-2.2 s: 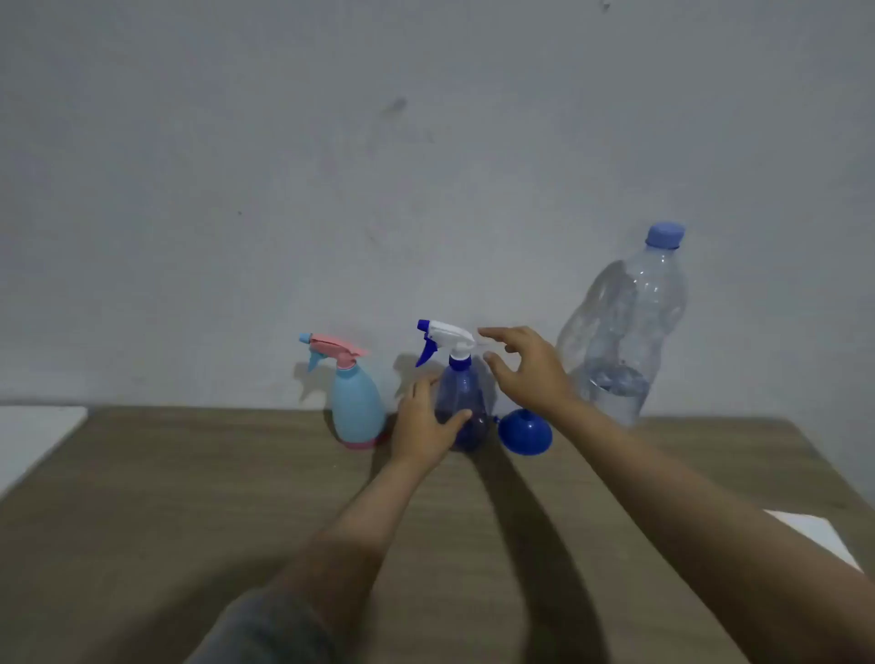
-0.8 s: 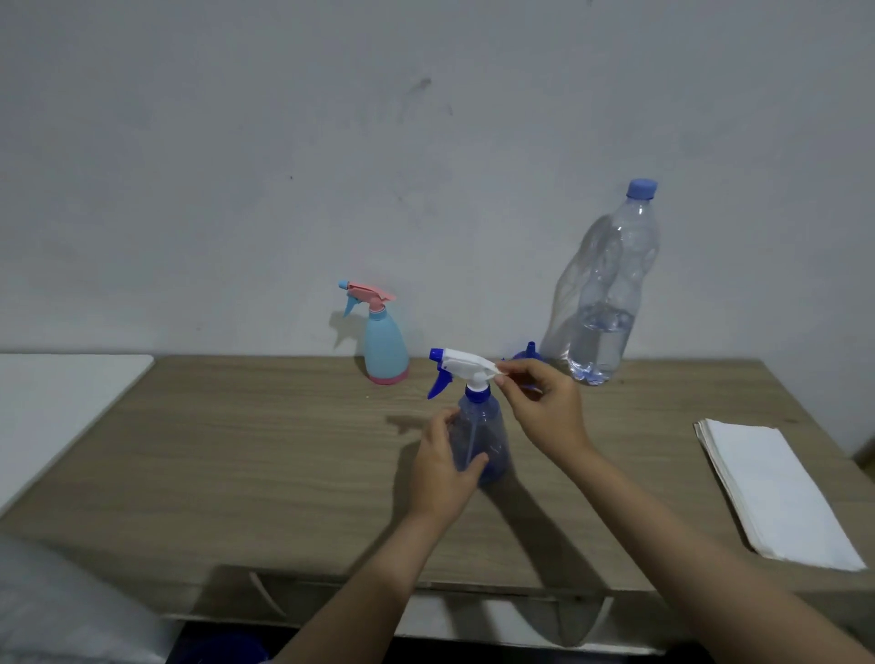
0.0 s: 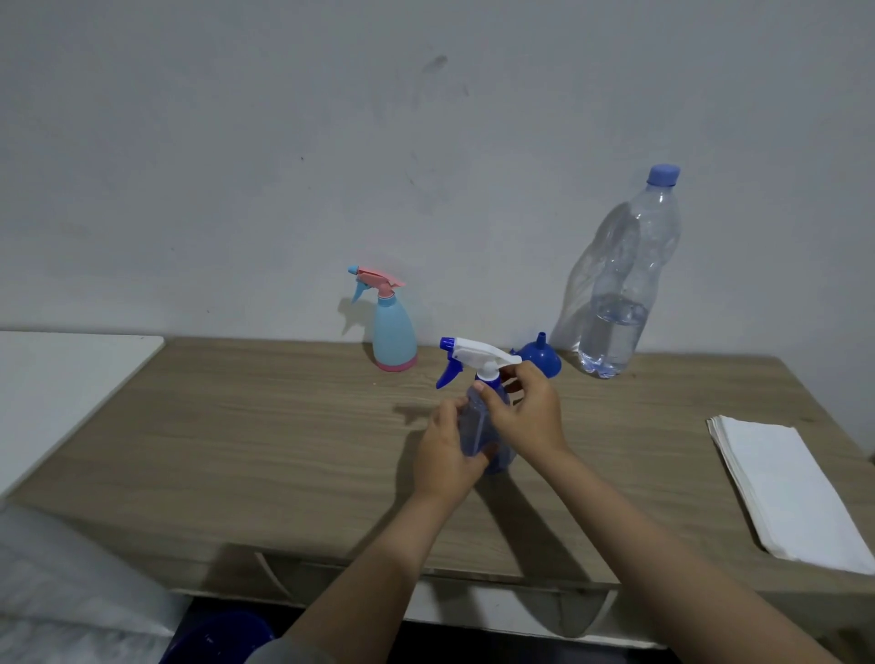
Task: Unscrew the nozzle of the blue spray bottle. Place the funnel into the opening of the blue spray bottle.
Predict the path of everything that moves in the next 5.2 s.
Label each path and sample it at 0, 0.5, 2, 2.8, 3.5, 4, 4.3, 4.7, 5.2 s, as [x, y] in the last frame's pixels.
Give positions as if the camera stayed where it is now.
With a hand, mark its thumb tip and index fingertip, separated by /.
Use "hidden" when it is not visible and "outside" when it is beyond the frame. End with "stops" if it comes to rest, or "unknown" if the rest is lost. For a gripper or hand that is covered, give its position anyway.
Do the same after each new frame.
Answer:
white and blue spray nozzle: [477, 357] [477, 359] [479, 358] [503, 333] [569, 346] [550, 424] [538, 417] stops
right hand: [476, 383]/[490, 375] [486, 385]/[485, 373] [485, 384]/[496, 368] [501, 359]/[503, 340] [585, 366]/[599, 371] [567, 437]/[579, 441] [564, 399]/[580, 391] [532, 366]/[536, 324] [537, 373]/[536, 338]

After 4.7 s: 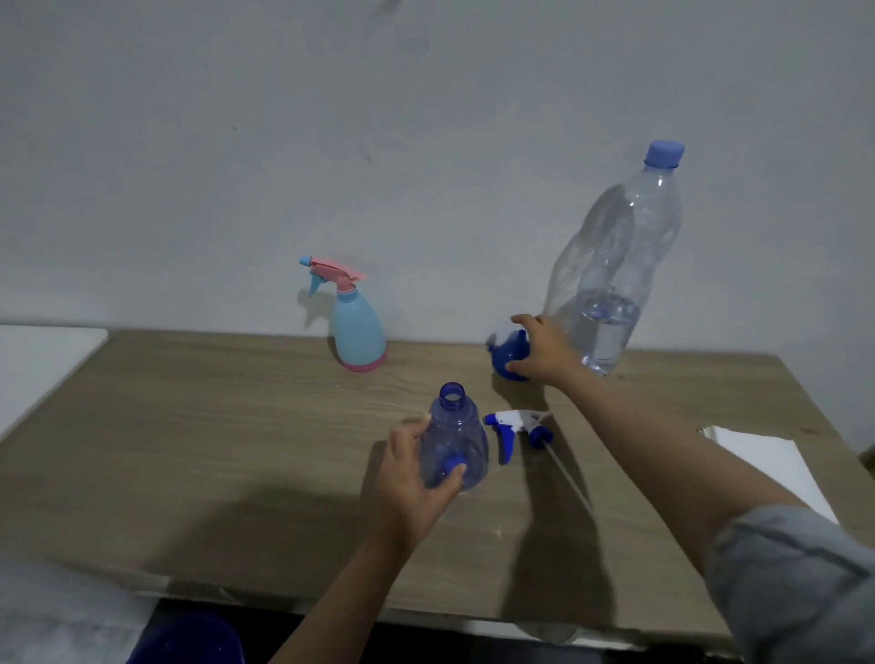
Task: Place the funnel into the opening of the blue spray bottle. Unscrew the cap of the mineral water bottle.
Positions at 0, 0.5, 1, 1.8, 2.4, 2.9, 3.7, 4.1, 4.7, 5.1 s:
blue funnel: [511, 356] [510, 354] [528, 335] [499, 340] [448, 359] [450, 373] stops
large clear water bottle: [626, 267] [626, 267] [626, 267] [626, 267] [626, 267] [626, 267] [626, 267] [626, 267] [634, 281] [664, 342]
light blue bottle cap: [664, 153] [664, 153] [664, 153] [664, 153] [664, 153] [664, 153] [664, 153] [664, 153] [677, 159] [739, 190]
left hand: [461, 470]/[430, 421] [462, 471]/[426, 418] [462, 470]/[433, 424] [457, 472]/[432, 423] [462, 472]/[432, 430] [461, 468]/[431, 427] [492, 504]/[448, 468] [646, 341]/[595, 292] [664, 278]/[599, 243] [704, 345]/[631, 295]
right hand: [509, 368]/[515, 320] [515, 375]/[515, 335] [516, 347]/[520, 291] [501, 349]/[534, 314] [439, 389]/[478, 355] [433, 410]/[472, 369] [530, 383]/[566, 330] [668, 199]/[694, 167] [662, 169]/[677, 164] [711, 201]/[732, 193]

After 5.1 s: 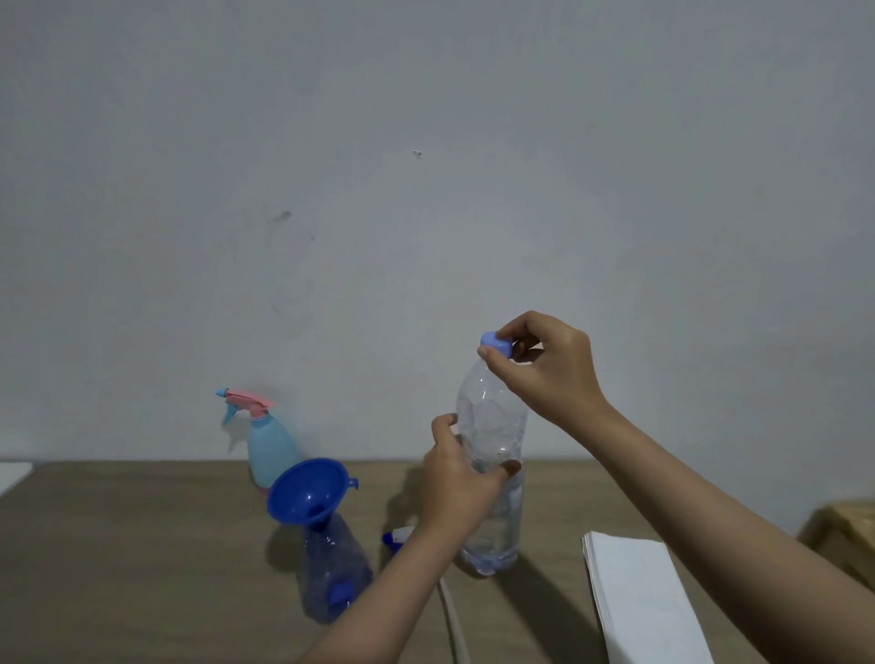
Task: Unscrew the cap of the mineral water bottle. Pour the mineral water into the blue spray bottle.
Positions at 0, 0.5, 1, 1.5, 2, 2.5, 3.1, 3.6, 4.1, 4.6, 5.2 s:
large clear water bottle: [491, 457] [494, 511] [497, 509] [497, 513] [497, 514] [496, 503] [496, 507] [495, 507] [456, 495] [412, 541] [429, 626]
light blue bottle cap: [495, 344] [499, 386] [501, 386] [503, 385] [503, 376] [580, 605] outside stops
left hand: [519, 459]/[465, 417] [524, 519]/[466, 464] [524, 526]/[464, 463] [522, 523]/[464, 461] [524, 526]/[465, 460] [519, 524]/[461, 459] [523, 531]/[460, 460] [404, 510]/[360, 457] [336, 503]/[266, 461] [336, 503]/[279, 461] [317, 515]/[288, 469]
right hand: [487, 349]/[501, 343] [470, 393]/[508, 392] [479, 407]/[501, 377] [500, 399]/[477, 381] [478, 390]/[470, 374] [560, 602]/[580, 610] outside/[549, 644] [478, 525]/[552, 462] [431, 473]/[480, 397] [366, 493]/[340, 393] [348, 562]/[319, 457]

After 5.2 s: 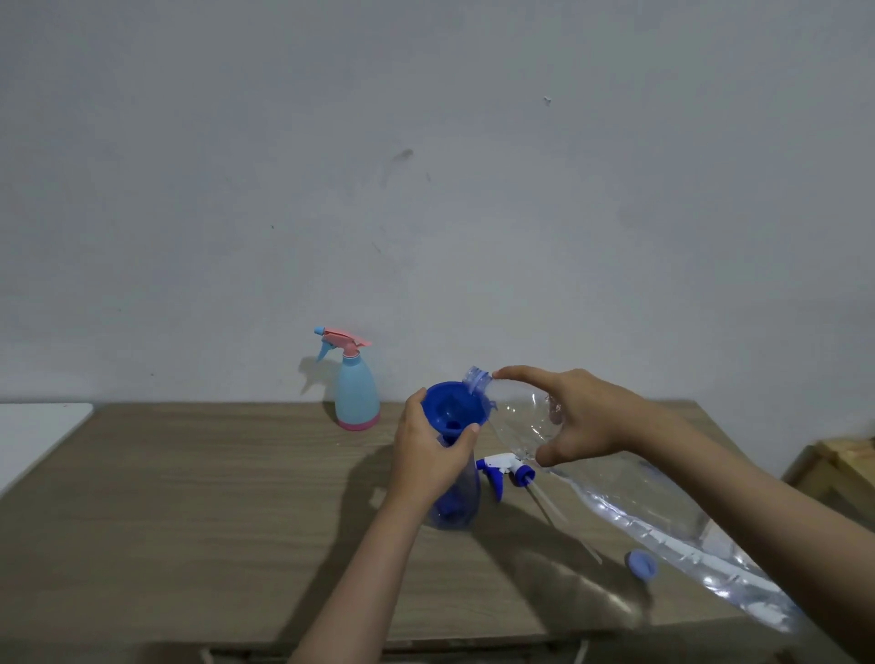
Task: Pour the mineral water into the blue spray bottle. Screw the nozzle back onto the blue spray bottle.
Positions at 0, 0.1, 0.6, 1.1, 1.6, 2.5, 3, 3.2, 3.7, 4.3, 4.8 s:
translucent blue spray bottle body: [454, 487] [454, 487] [454, 487] [454, 487] [454, 487] [454, 487] [454, 487] [454, 487] [454, 487] [458, 482] [451, 460]
blue funnel: [455, 408] [455, 409] [452, 409] [451, 408] [452, 408] [454, 407] [453, 407] [453, 407] [456, 408] [450, 407] [494, 375]
large clear water bottle: [629, 493] [632, 496] [647, 500] [653, 499] [658, 499] [640, 499] [648, 402] [643, 409] [650, 412] [627, 402] [627, 402]
left hand: [476, 426]/[434, 389] [476, 426]/[434, 391] [477, 426]/[429, 390] [477, 426]/[429, 388] [477, 426]/[429, 388] [477, 426]/[429, 389] [478, 425]/[431, 390] [478, 426]/[430, 391] [481, 427]/[427, 388] [477, 466]/[435, 427] [451, 461]/[438, 434]
right hand: [535, 454]/[492, 371] [537, 455]/[490, 376] [544, 467]/[491, 388] [550, 465]/[494, 388] [554, 467]/[497, 391] [549, 458]/[514, 361] [598, 386]/[636, 299] [604, 394]/[661, 321] [611, 394]/[692, 333] [446, 443]/[430, 372] [483, 415]/[480, 350]

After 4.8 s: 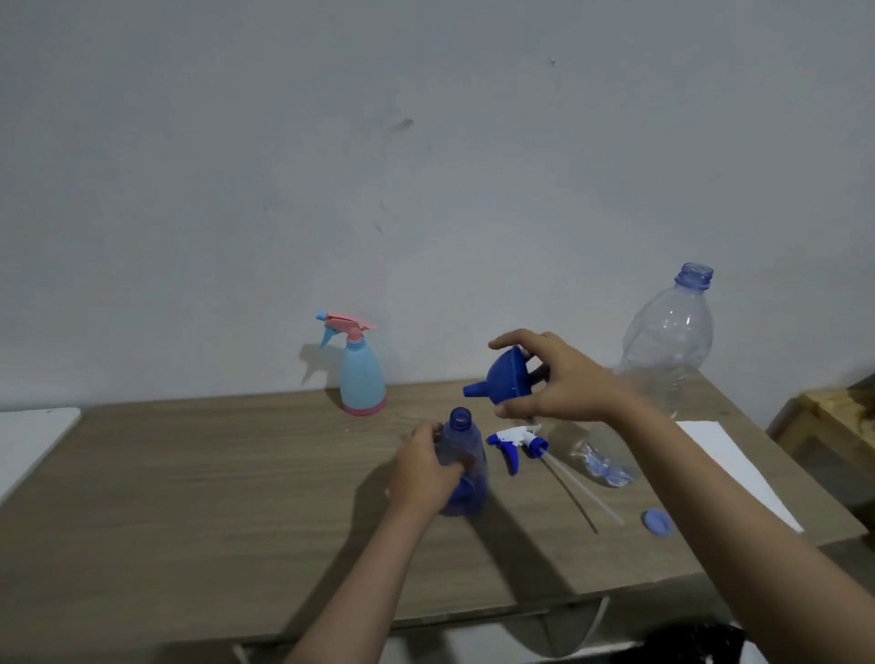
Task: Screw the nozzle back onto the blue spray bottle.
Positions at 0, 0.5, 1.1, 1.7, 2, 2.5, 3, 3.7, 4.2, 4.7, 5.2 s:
translucent blue spray bottle body: [462, 465] [439, 496] stops
white and blue spray nozzle: [515, 438] [515, 438] [512, 467] [518, 425] [509, 350] [461, 303] [448, 332] [435, 372] [430, 431] [441, 421] [448, 422]
blue funnel: [506, 379] [511, 554] [503, 556] stops
left hand: [464, 467]/[449, 441] [452, 491]/[427, 461] [451, 494]/[430, 464] [452, 494]/[431, 463] [452, 497]/[430, 465] [451, 491]/[428, 461] stops
right hand: [498, 421]/[490, 355] [484, 575]/[524, 537] [531, 469]/[541, 449] [529, 439]/[539, 403] [513, 374]/[530, 343] [448, 336]/[489, 305] [437, 365]/[473, 331] [427, 401]/[456, 367] [426, 457]/[446, 423] [436, 467]/[446, 442] [437, 464]/[446, 435]

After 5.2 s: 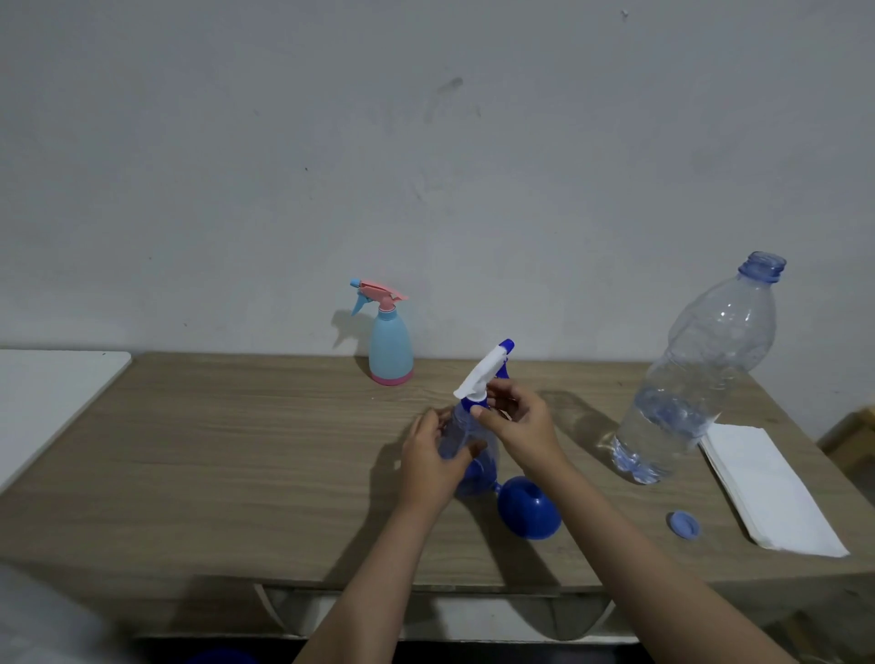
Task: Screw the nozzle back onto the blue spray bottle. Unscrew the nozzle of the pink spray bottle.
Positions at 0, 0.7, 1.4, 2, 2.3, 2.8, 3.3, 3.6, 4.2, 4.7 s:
translucent blue spray bottle body: [470, 450] [468, 449] [466, 449] [463, 450] [461, 458] [428, 530] [422, 643] outside [459, 623] [444, 506]
white and blue spray nozzle: [484, 374] [482, 375] [483, 376] [485, 376] [489, 377] [420, 388] [375, 501] [335, 526] [431, 479] [458, 379]
left hand: [484, 439]/[461, 413] [476, 444]/[459, 424] [476, 443]/[458, 423] [470, 468]/[441, 415] [476, 477]/[454, 437] [339, 493]/[308, 475] [278, 570]/[223, 541] [274, 576]/[218, 548] [315, 548]/[274, 526] [453, 518]/[424, 456]
right hand: [471, 414]/[481, 386] [454, 412]/[480, 395] [461, 409]/[469, 391] [463, 412]/[512, 400] [455, 396]/[506, 366] [395, 392]/[403, 418] [353, 522]/[367, 525] [315, 551]/[316, 514] [412, 494]/[423, 505] [434, 374]/[449, 373]

